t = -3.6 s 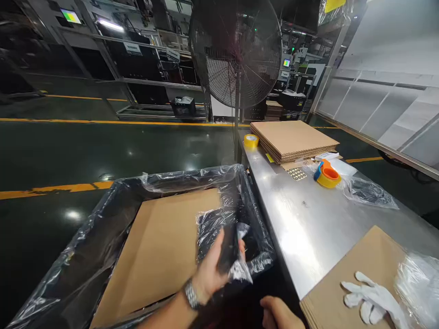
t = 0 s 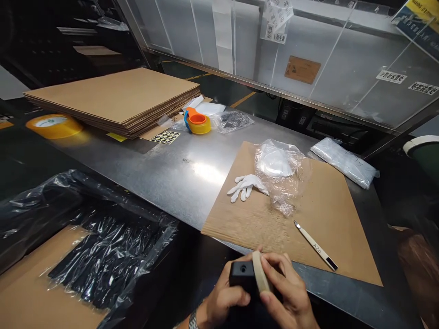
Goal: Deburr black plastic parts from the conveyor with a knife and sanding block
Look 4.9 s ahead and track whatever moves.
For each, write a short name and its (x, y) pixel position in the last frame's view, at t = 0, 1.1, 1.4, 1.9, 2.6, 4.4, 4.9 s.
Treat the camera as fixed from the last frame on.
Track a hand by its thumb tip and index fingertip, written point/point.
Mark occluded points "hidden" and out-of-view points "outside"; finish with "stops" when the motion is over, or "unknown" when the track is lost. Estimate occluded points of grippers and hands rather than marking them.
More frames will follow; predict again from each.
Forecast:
black plastic shell: (244, 281) (243, 295) (245, 288) (239, 278) (244, 258) (234, 247) (231, 248)
beige sanding block: (261, 274) (259, 252) (262, 249) (250, 291) (281, 238) (281, 230) (281, 230)
left hand: (245, 305)/(265, 268) (243, 246)/(271, 262) (245, 245)/(259, 240) (242, 241)/(256, 232) (244, 239)/(245, 235) (221, 226)/(229, 215) (219, 227)/(226, 215)
right hand: (264, 293)/(258, 257) (265, 274)/(252, 252) (262, 270)/(251, 248) (257, 307)/(244, 288) (281, 247)/(279, 230) unknown

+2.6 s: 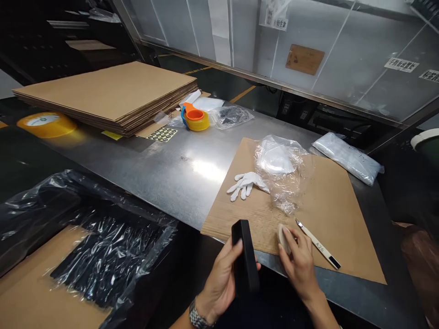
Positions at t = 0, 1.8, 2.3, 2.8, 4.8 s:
black plastic shell: (245, 260) (235, 249) (232, 249) (231, 251) (218, 253)
beige sanding block: (284, 239) (284, 230) stops
cream-handled deburring knife: (318, 245) hidden hidden (251, 322) (246, 314)
left hand: (245, 240)/(246, 236) (222, 228)/(230, 215) (219, 229)/(226, 215) (215, 231)/(222, 215) (197, 243)/(200, 222)

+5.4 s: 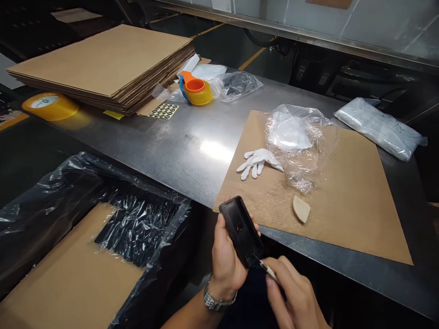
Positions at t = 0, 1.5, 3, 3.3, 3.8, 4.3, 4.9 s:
black plastic shell: (241, 231) (240, 233) (241, 235) (242, 233) (246, 234) (251, 235) (250, 230)
cream-handled deburring knife: (274, 277) (278, 273) (278, 271) (282, 269) (279, 268) (280, 267) (312, 263)
left hand: (226, 213)/(240, 203) (224, 212)/(231, 196) (225, 215)/(231, 198) (229, 211)/(234, 198) (234, 212)/(239, 199) (238, 213)/(242, 200) (240, 210)/(259, 212)
right hand: (270, 279)/(258, 268) (277, 279)/(275, 257) (278, 274)/(275, 254) (284, 271)/(282, 272) (281, 269)/(286, 284) (280, 268)/(285, 283) (302, 239)/(295, 248)

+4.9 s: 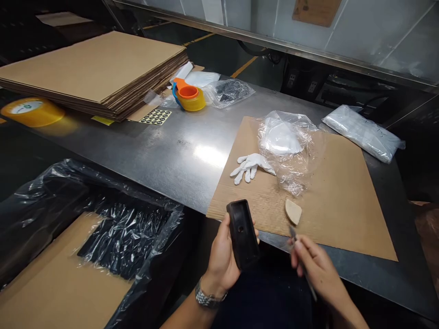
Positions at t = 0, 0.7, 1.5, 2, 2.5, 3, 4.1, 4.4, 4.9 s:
black plastic shell: (243, 234) (262, 249) (264, 256) (261, 258) (268, 229) (272, 205) stops
cream-handled deburring knife: (303, 263) (330, 226) stops
small clear plastic bag: hidden hidden hidden hidden hidden (284, 138) (281, 184) (275, 192) (272, 198)
left hand: (233, 214)/(251, 215) (263, 227)/(277, 237) (260, 232)/(274, 235) (257, 232)/(275, 237) (266, 205)/(277, 213) (269, 193)/(262, 181) (280, 181)/(282, 175) (275, 184)/(275, 193) (262, 189)/(261, 184)
right hand: (293, 241)/(288, 250) (250, 286)/(248, 274) (273, 252)/(271, 235) (266, 276)/(267, 231) (304, 210)/(294, 208) (285, 146)/(286, 144) (287, 176)/(289, 184) (302, 180)/(285, 182) (281, 195)/(283, 201)

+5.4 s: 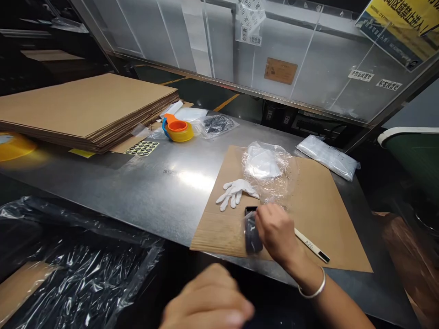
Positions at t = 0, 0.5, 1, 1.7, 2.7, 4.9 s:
black plastic shell: (252, 229) (252, 229) (252, 229) (258, 248) (251, 242) hidden
small clear plastic bag: (253, 232) (248, 258) (244, 245) (235, 234) (249, 234) hidden
right hand: (258, 216)/(256, 224) (249, 265)/(251, 275) (246, 257)/(239, 264) (263, 254)/(262, 266) (265, 254)/(261, 238) outside

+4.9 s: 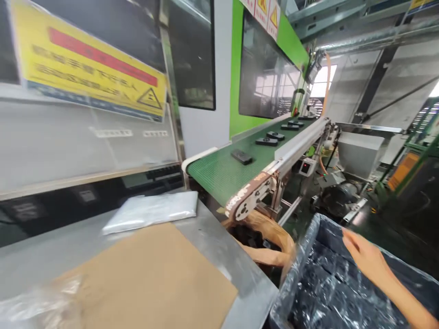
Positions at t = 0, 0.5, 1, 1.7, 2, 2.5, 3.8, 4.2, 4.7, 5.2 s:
black plastic shell: (241, 156) (232, 157) hidden hidden hidden hidden hidden hidden hidden hidden
right hand: (343, 236)/(338, 234) (223, 155)/(224, 154) unknown

